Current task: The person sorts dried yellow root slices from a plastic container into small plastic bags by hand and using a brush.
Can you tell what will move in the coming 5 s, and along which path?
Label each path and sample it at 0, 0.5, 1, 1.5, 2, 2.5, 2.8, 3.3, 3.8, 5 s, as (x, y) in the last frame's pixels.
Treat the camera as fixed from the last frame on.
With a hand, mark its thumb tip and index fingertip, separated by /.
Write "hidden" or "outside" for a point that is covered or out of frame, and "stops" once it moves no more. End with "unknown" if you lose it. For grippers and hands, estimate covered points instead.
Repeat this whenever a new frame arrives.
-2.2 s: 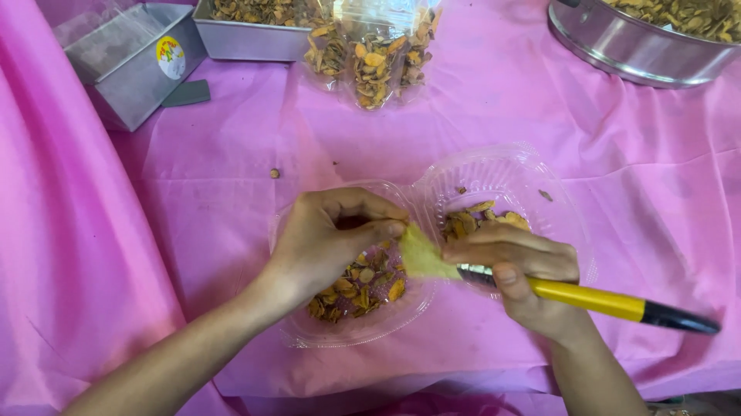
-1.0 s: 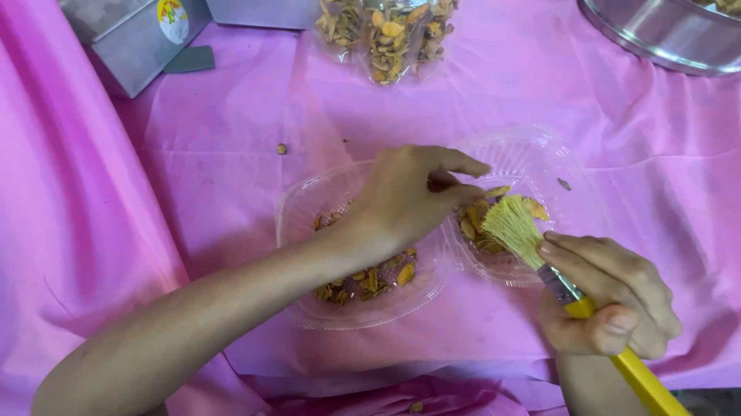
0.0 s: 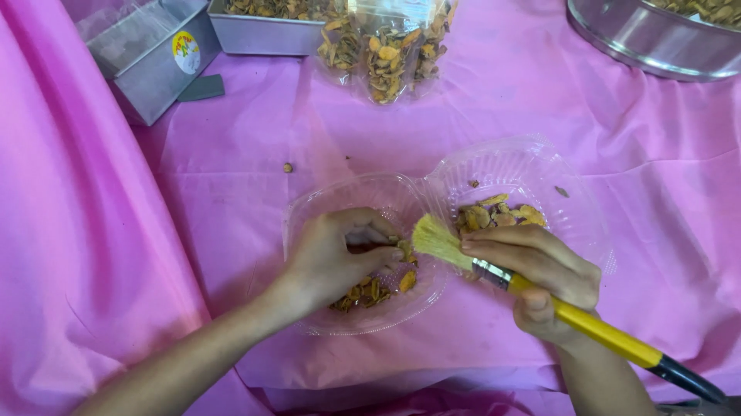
yellow-handled paintbrush: (556, 306) (565, 291) (594, 260) (553, 315) (576, 311) (573, 305) (569, 304) (566, 299) (565, 294) (531, 281)
dried yellow root slice: (404, 248) (413, 237) (430, 262) (481, 202) hidden hidden hidden hidden hidden hidden
bunch of dried root slices: hidden hidden hidden hidden hidden hidden (400, 266) (402, 262) (356, 244) (384, 225)
left hand: (399, 260)/(401, 242) (412, 243)/(413, 236) (427, 263)/(428, 258) (461, 204)/(484, 215) (334, 298)/(365, 299) (350, 293)/(413, 301) (377, 290)/(398, 295) (383, 292)/(412, 290) (344, 289)/(377, 251) (385, 226)/(388, 220)
right hand: (540, 300)/(474, 252) (552, 267)/(487, 238) (579, 214)/(503, 218) (571, 318)/(522, 254) (604, 311)/(534, 244) (595, 299)/(526, 243) (581, 289)/(518, 245) (565, 285)/(511, 242) (554, 263)/(503, 234) (478, 263)/(464, 228)

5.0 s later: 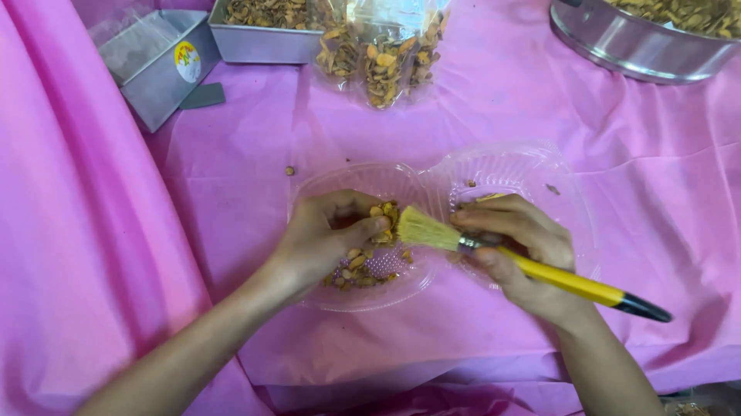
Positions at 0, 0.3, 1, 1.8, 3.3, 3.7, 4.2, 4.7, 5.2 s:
yellow-handled paintbrush: (527, 266) (533, 261) (548, 250) (618, 237) (536, 259) (513, 265) (529, 247) (614, 220) (591, 249)
clear plastic clamshell container: (440, 222) (440, 222) (440, 222) (438, 237) (454, 212) stops
bunch of dried root slices: (384, 222) (395, 227) (403, 235) hidden hidden hidden hidden hidden hidden
bunch of dried root slices: hidden hidden hidden hidden (374, 220) (378, 226) (387, 228) (448, 189) hidden
left hand: (386, 222)/(389, 217) (394, 224)/(394, 222) (406, 232)/(406, 228) (366, 310)/(381, 262) (376, 224)/(385, 211) (384, 232)/(399, 214) (389, 229)/(398, 215) (454, 184)/(460, 199) (467, 160)/(479, 162)
right hand: (477, 251)/(462, 220) (490, 238)/(463, 221) (494, 225)/(463, 227) (621, 188)/(586, 167) (484, 242)/(467, 216) (453, 259)/(451, 239) (472, 239)/(471, 217) (592, 198)/(570, 182) (580, 204)/(577, 188)

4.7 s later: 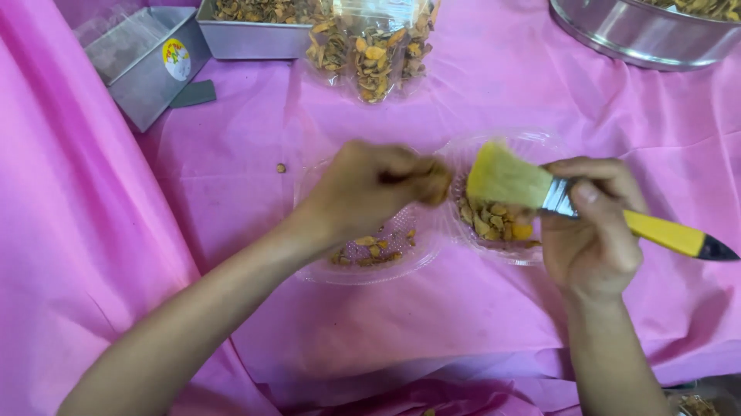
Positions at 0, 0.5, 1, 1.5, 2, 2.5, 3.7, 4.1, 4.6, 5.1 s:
yellow-handled paintbrush: (602, 213) (577, 243) (561, 246) (565, 248) (528, 256) (534, 262) (620, 265) (611, 265) (558, 259) (552, 263)
pinch of dried root slices: hidden hidden (342, 189) (342, 198) (403, 197) (403, 208) hidden hidden hidden hidden
left hand: (439, 177)/(446, 193) (455, 153)/(468, 154) (304, 217)/(335, 210) (322, 194)/(345, 197) (401, 207)/(408, 188) (403, 208)/(415, 192) (426, 174)/(426, 186) (353, 258)/(366, 235) (341, 220)/(355, 211) (354, 243)/(370, 227)
right hand: (579, 190)/(558, 174) (566, 197)/(564, 180) (537, 199)/(531, 187) (533, 197)/(526, 191) (466, 235)/(456, 231) (481, 235)/(462, 226) (627, 223)/(607, 193) (616, 222)/(593, 193) (524, 209)/(502, 205) (516, 211)/(496, 210)

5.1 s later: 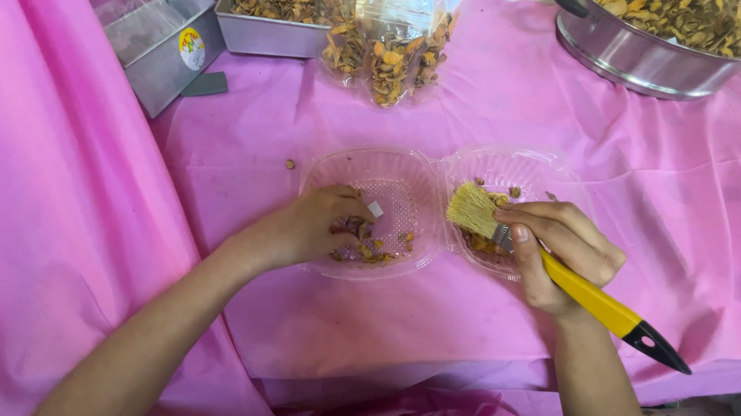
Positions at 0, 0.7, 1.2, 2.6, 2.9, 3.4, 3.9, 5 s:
yellow-handled paintbrush: (556, 272) (558, 279) (554, 281) (615, 267) (609, 272) (601, 272) (591, 267) (594, 274)
pinch of dried root slices: (350, 225) (342, 179) (348, 196) (456, 213) hidden hidden hidden hidden
pinch of dried root slices: hidden hidden hidden hidden hidden (370, 265) (353, 232) (353, 230)
left hand: (357, 243)/(374, 229) (336, 178)/(331, 192) (342, 199)/(348, 207) (447, 211)/(447, 205) (510, 198)/(523, 166) (342, 263)/(413, 264) (353, 239)/(349, 248) (353, 240)/(355, 246)
right hand: (524, 219)/(503, 218) (523, 233)/(501, 225) (518, 232)/(499, 224) (598, 235)/(553, 226) (618, 230)/(588, 203) (603, 229)/(574, 206) (586, 223)/(563, 204) (582, 231)/(563, 208)

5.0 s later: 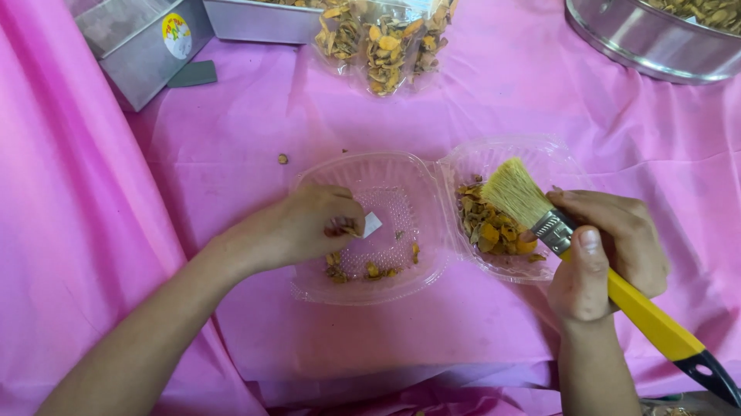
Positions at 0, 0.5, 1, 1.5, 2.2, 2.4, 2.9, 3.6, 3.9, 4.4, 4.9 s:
yellow-handled paintbrush: (602, 277) (581, 292) (574, 291) (674, 274) outside outside (658, 212) (676, 232) (681, 227) (673, 227) (672, 227)
small empty clear zip bag: hidden hidden hidden hidden hidden hidden (109, 14) (125, 10) outside (120, 3) (115, 6)
pinch of dried root slices: (346, 228) (399, 209) (416, 221) (492, 194) hidden hidden hidden hidden hidden hidden hidden
left hand: (347, 238)/(349, 245) (396, 218)/(401, 202) (416, 231)/(423, 214) (532, 184)/(560, 183) (335, 235)/(343, 202) (219, 121)/(200, 83) (89, 34)/(89, 46) (111, 25)/(112, 23) (117, 18)/(130, 40) (109, 19)/outside outside
right hand: (590, 232)/(569, 205) (551, 260)/(506, 243) (529, 258)/(481, 260) (717, 243)/(659, 193) outside (697, 165)/outside (660, 223)/(696, 171) (636, 229)/(633, 186) (621, 206)/(628, 184) (599, 195)/(617, 187) (596, 195)/(616, 191)

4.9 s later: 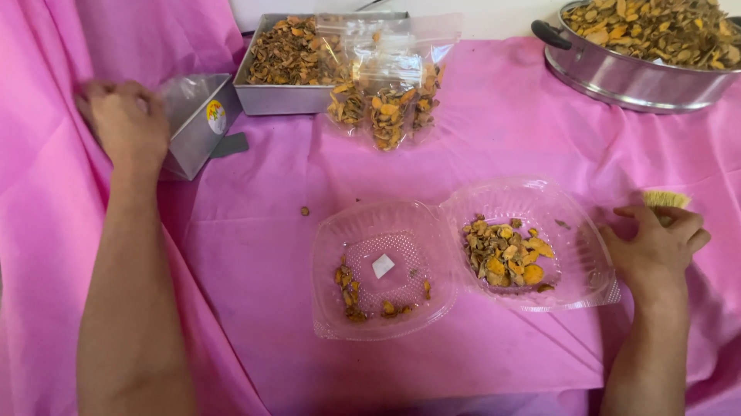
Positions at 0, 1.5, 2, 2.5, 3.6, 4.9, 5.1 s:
small empty clear zip bag: (174, 102) (441, 227) (416, 188) (458, 144) (436, 182) (429, 175) (446, 215)
handful of dried root slices: hidden hidden hidden hidden (475, 258) (492, 253) (507, 243)
left hand: (151, 96)/(147, 97) (475, 273)/(427, 165) (465, 235)/(413, 121) (464, 184)/(487, 85) (454, 172)/(471, 173) (446, 224)/(429, 169) (459, 262)/(456, 199)
right hand: (595, 221)/(614, 216) (498, 219)/(504, 174) (483, 160)/(461, 112) (536, 151)/(542, 84) (505, 208)/(489, 190) (504, 276)/(461, 236) (505, 260)/(484, 240)

